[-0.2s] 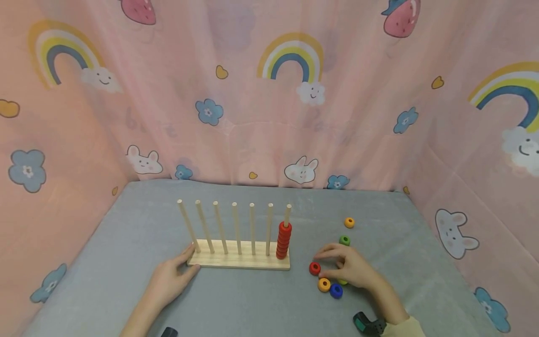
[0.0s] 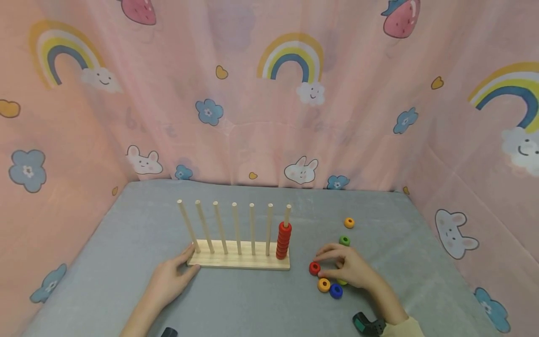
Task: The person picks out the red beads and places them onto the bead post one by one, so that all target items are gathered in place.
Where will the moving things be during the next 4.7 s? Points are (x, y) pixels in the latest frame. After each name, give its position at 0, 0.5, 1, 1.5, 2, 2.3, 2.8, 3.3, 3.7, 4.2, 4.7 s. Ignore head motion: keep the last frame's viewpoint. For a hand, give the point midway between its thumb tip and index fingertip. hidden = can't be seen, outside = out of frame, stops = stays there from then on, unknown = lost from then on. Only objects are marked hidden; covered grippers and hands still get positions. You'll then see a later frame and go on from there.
red bead: (315, 269) (316, 265) (316, 262) (317, 262) (319, 255) (317, 244) (312, 222) (306, 207) (300, 206) (295, 204) (288, 205)
right hand: (322, 266) (322, 264) (322, 262) (323, 261) (325, 255) (323, 245) (319, 223) (313, 210) (306, 208) (302, 206) (296, 207)

